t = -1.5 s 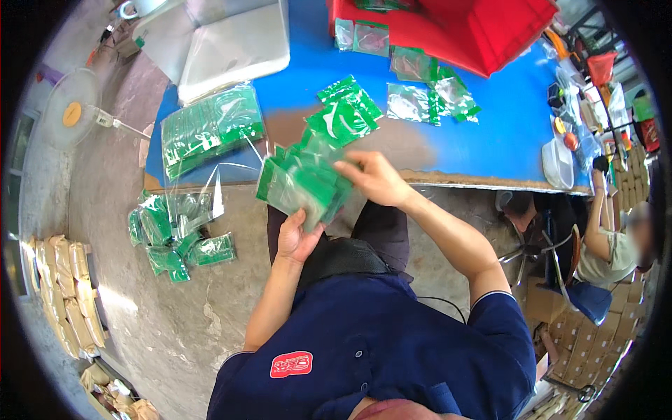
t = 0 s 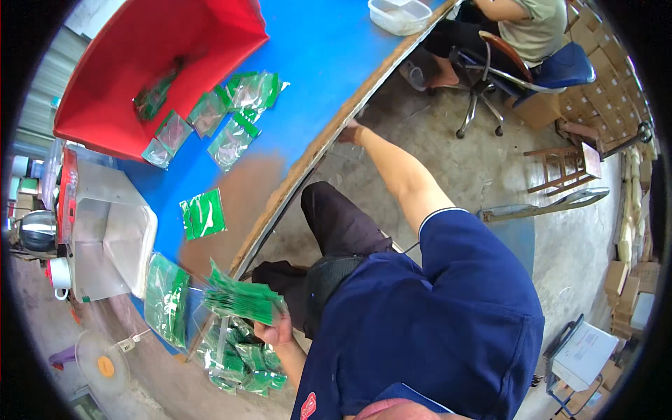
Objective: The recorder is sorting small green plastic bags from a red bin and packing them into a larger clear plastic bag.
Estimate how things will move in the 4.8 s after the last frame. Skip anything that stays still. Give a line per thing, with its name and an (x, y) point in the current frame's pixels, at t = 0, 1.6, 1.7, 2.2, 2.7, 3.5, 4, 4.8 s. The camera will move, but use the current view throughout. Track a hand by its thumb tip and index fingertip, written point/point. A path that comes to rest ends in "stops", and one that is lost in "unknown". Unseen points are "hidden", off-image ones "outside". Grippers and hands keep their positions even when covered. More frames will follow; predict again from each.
stack of small green bags: (244, 297) (236, 239) (227, 262) (226, 264) (240, 290) (251, 265) (242, 278) (252, 263)
small green-topped clear bag: (208, 111) (208, 111) (208, 111) (208, 111) (208, 111) (214, 109) (222, 201) hidden
few overlapping green and clear bags: (254, 92) (254, 92) (254, 92) (254, 92) (254, 92) (268, 85) (247, 135) (247, 137)
left hand: (256, 327)/(251, 301) (241, 259)/(236, 248) (234, 281)/(228, 269) (234, 284)/(232, 269) (247, 311)/(240, 296) (262, 287)/(253, 272) (258, 298)/(249, 281) (264, 288)/(259, 270)
right hand: (335, 122)/(331, 126) (330, 135)/(330, 128) (306, 144)/(307, 136) (346, 142)/(347, 132) (327, 210)/(333, 202) (218, 109)/(228, 83) (253, 233)/(232, 208) (256, 181)/(254, 147)

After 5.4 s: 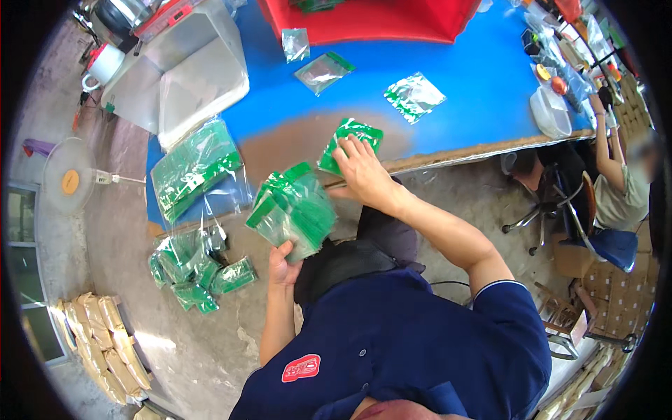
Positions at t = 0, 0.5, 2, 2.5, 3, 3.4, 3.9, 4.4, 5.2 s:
stack of small green bags: (292, 210) (300, 191) (293, 193) (327, 157) (317, 130) (298, 150) (300, 129) (295, 203) (287, 143)
small green-topped clear bag: (296, 44) (296, 44) (290, 30) hidden hidden hidden hidden hidden hidden
small green-topped clear bag: hidden hidden hidden hidden hidden hidden (381, 50) (342, 128) hidden
left hand: (288, 243)/(290, 221) (291, 219)/(303, 202) (291, 221)/(291, 202) (318, 167)/(330, 157) (338, 154)/(322, 139) (329, 166)/(318, 161) (320, 151)/(304, 138) (299, 243)/(299, 213) (313, 188)/(286, 148)
right hand: (337, 172)/(334, 152) (342, 177)/(337, 183) (303, 34)/(302, 34) (361, 192)/(340, 161) (372, 20)/(388, 11) (367, 10)/(375, 10) (352, 85)/(377, 61) (358, 108)/(357, 91) (318, 175)/(333, 79)

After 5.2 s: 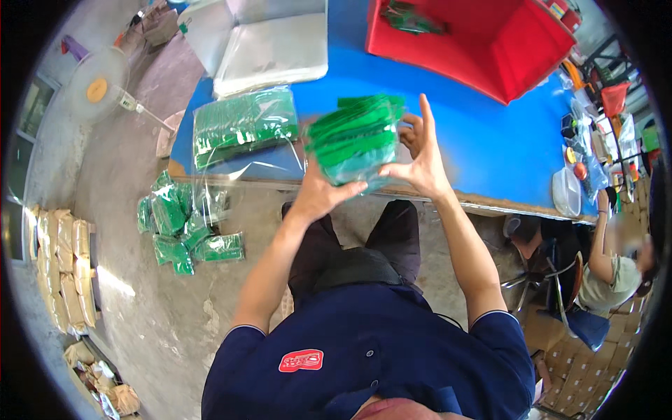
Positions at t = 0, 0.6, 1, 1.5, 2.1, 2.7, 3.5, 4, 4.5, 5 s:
stack of small green bags: (355, 140) (356, 134) (351, 137) (339, 157) (355, 196) (400, 134) (363, 168) (340, 175) (299, 130) (295, 136)
large clear bag of green bags: (246, 126) (246, 126) (246, 126) (246, 126) (246, 126) (246, 126) (258, 139) (259, 139) (285, 139) (285, 146)
left hand: (362, 188)/(349, 144) (364, 164)/(333, 103) (357, 170)/(346, 126) (331, 180)/(336, 150) (337, 182)/(342, 164) (237, 190)/(228, 155) (305, 152)/(304, 148) (307, 146)/(306, 144) (357, 132)/(353, 126) (251, 122)/(266, 116)
right hand: (378, 178)/(414, 101) (358, 168)/(379, 121) (356, 176)/(374, 131) (402, 145)/(378, 160) (362, 213)/(377, 162) (394, 155)/(439, 129) (373, 156)/(371, 139) (341, 172)/(346, 163) (319, 125)/(308, 118) (306, 124)/(328, 126)

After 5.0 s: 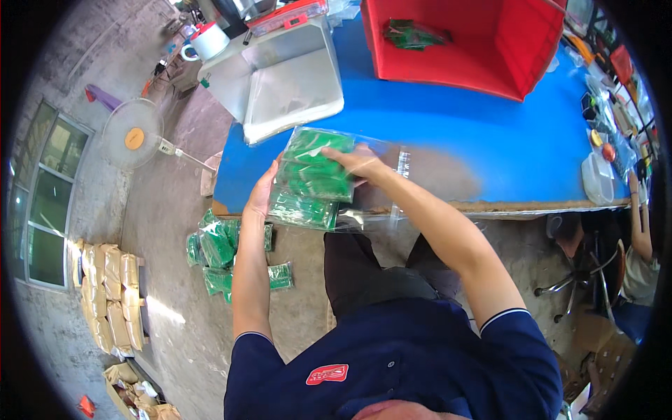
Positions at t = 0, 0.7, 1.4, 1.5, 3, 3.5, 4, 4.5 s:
large clear bag of green bags: (313, 178) (345, 172) (358, 174) (361, 178) (368, 157) (375, 157) (371, 157) (370, 157)
left hand: (277, 160)/(291, 152) (308, 163)/(308, 145) (341, 192)/(326, 152) (342, 192)/(328, 153) (341, 247)/(322, 229) (337, 145)/(316, 131) (313, 195)/(314, 184) (333, 220)/(337, 217)
right hand: (327, 156)/(350, 154) (369, 181)/(380, 153) (374, 211)/(376, 207) (372, 214)/(373, 208) (360, 252)/(360, 246) (502, 296)/(505, 294) (459, 205)/(456, 195) (446, 185)/(443, 177)

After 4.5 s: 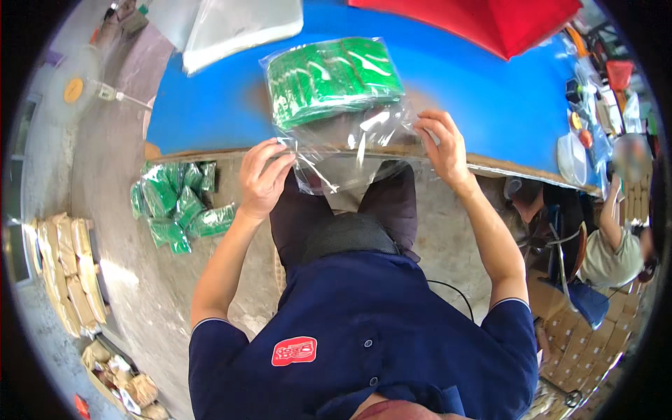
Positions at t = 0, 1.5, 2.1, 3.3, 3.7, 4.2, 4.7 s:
large clear bag of green bags: (334, 86) (335, 110) (331, 120) (146, 231) (147, 173) hidden hidden
loose pile of small green bags: outside outside outside outside outside outside (398, 7)
left hand: (285, 157)/(290, 153) (229, 119)/(235, 126) (239, 111)/(229, 117) (165, 246)/(176, 222) (263, 144)/(248, 119) (279, 151)/(260, 134) (286, 136)/(271, 122)
right hand: (421, 128)/(419, 119) (418, 104)/(417, 119) (413, 100)/(424, 102) (381, 167)/(382, 168) (413, 31)/(424, 27) outside (377, 8)/outside

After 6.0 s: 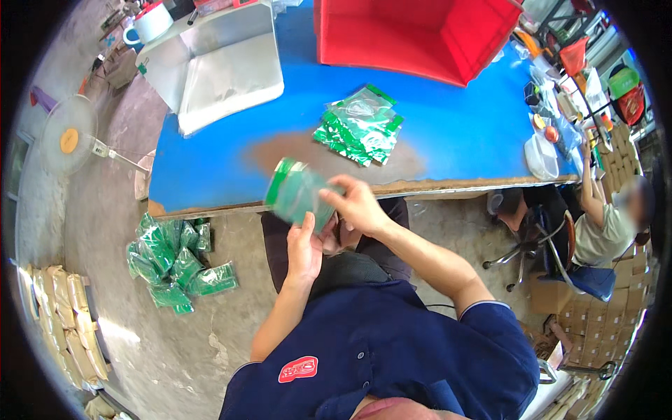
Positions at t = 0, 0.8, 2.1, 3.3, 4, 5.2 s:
loose pile of small green bags: (359, 126) (354, 127) (342, 142) (322, 129) (329, 124) (321, 125)
thin stack of small green bags: (299, 195) (290, 206) (280, 206) (266, 214) (279, 209) (267, 217)
left hand: (307, 213)/(315, 204) (296, 217)/(291, 208) (294, 225)/(285, 209) (276, 232)/(271, 217) (285, 229)/(281, 214) (271, 242)/(269, 226)
right hand: (324, 189)/(324, 188) (357, 122)/(369, 101) (355, 158)/(355, 121) (328, 157)/(326, 137) (319, 186)/(318, 156) (310, 176)/(313, 131)

